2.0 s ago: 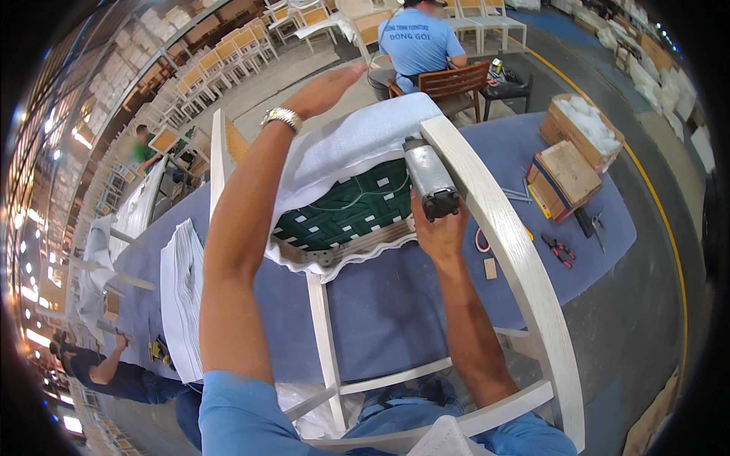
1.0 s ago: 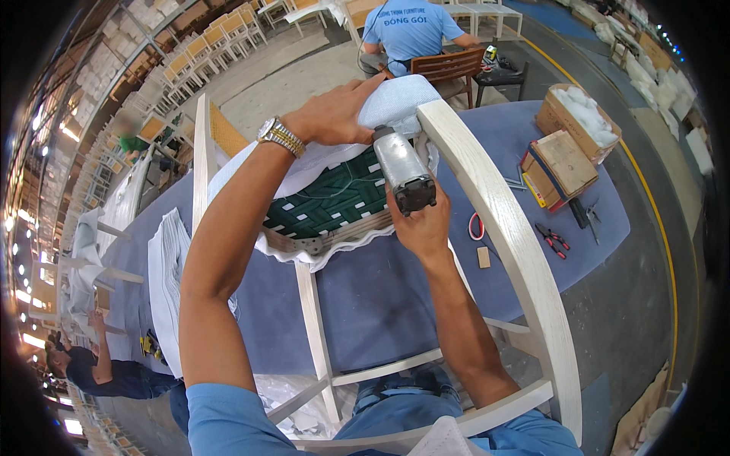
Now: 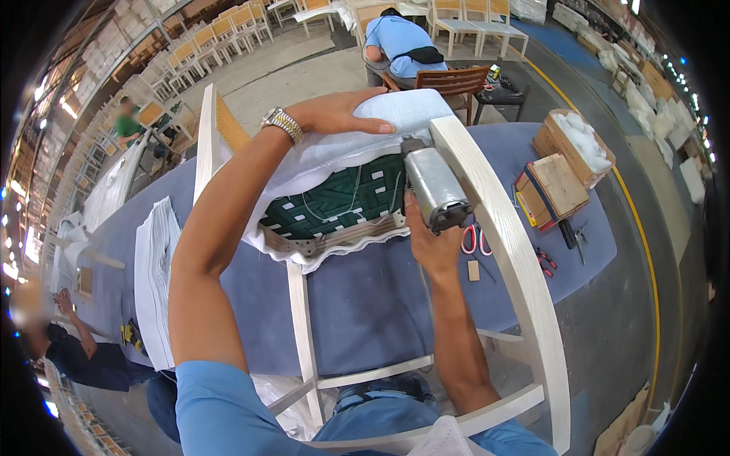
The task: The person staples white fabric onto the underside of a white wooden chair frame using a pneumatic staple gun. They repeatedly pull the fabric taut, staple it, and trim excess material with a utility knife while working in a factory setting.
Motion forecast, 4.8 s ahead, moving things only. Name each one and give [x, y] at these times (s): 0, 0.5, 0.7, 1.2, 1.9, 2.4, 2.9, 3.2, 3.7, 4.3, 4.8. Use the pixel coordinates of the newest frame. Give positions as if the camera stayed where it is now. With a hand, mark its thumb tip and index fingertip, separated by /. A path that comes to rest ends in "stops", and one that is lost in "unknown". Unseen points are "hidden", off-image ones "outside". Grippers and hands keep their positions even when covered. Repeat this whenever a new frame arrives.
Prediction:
white wooden chair with fabric-covered seat: [351, 222] [351, 223] [352, 223] [341, 226] [348, 223] [341, 227] [344, 228] [341, 230] [334, 232] [326, 228] [319, 210]
silver pneumatic staple gun: [433, 186] [404, 182] [403, 181] [386, 184] [408, 274] [404, 296] [381, 282] [383, 272] [346, 208] [344, 204] [396, 233]
left hand: [393, 129]/[386, 95] [372, 148]/[383, 89] [369, 150]/[384, 89] [357, 157]/[389, 98] [391, 78]/[392, 66] [410, 170]/[396, 103] [321, 85]/[323, 103] [354, 103]/[356, 108] [358, 128]/[342, 100] [357, 129]/[342, 99] [344, 233]/[359, 176]
right hand: [405, 202]/[414, 192] [387, 209]/[398, 184] [388, 208]/[399, 180] [380, 211]/[390, 186] [393, 283]/[399, 281] [390, 307]/[396, 306] [366, 297]/[372, 287] [367, 282]/[377, 262] [337, 218]/[349, 208] [337, 228]/[347, 212] [380, 240]/[388, 226]

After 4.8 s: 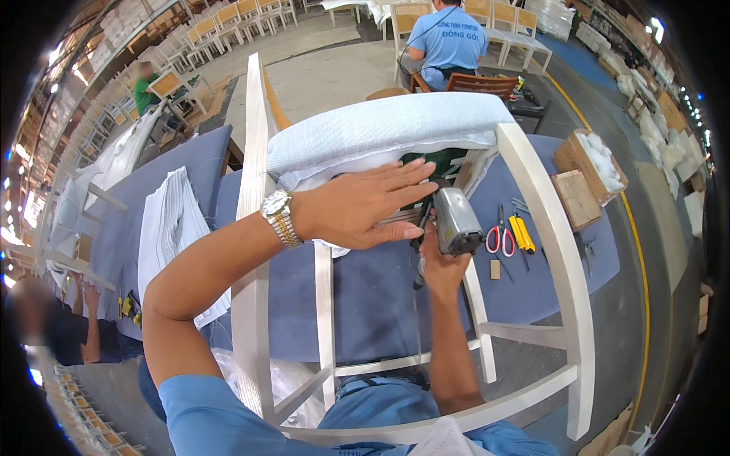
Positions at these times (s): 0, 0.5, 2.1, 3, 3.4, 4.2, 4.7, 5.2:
white wooden chair with fabric-covered seat: [388, 188] [390, 206] [408, 221] [402, 211] [369, 238] [320, 186] [243, 173] [251, 210]
silver pneumatic staple gun: [454, 220] [444, 245] [500, 392] [517, 275] stops
left hand: [414, 214]/[428, 161] [386, 101]/[374, 90] [324, 113]/[303, 69] [252, 168]/[259, 193] [228, 184]/[236, 186] [134, 316]/[148, 283] [124, 315]/[104, 307] [143, 311]/[142, 311]
right hand: [428, 226]/[436, 213] [419, 256]/[430, 238] [488, 402]/[500, 388] [557, 217]/[537, 218] [549, 229]/[552, 188] [447, 232]/[477, 203] [517, 268]/[517, 255] [571, 247]/[580, 236]

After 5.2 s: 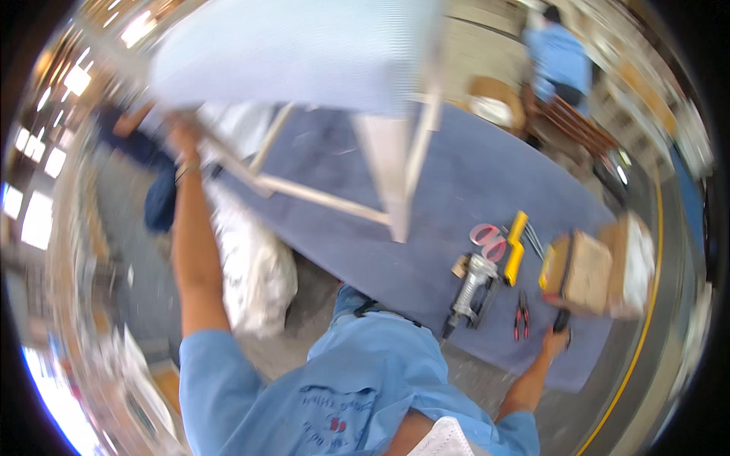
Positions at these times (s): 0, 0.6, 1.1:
white wooden chair with fabric-covered seat: [302, 97] [305, 99] [325, 85]
black phone: [561, 320] [465, 289] [425, 272]
left hand: [179, 118]/[179, 120] [160, 115]/[174, 112] [148, 115]/[174, 102]
right hand: [554, 324]/[569, 323] [462, 298]/[480, 287] [453, 308]/[465, 306]

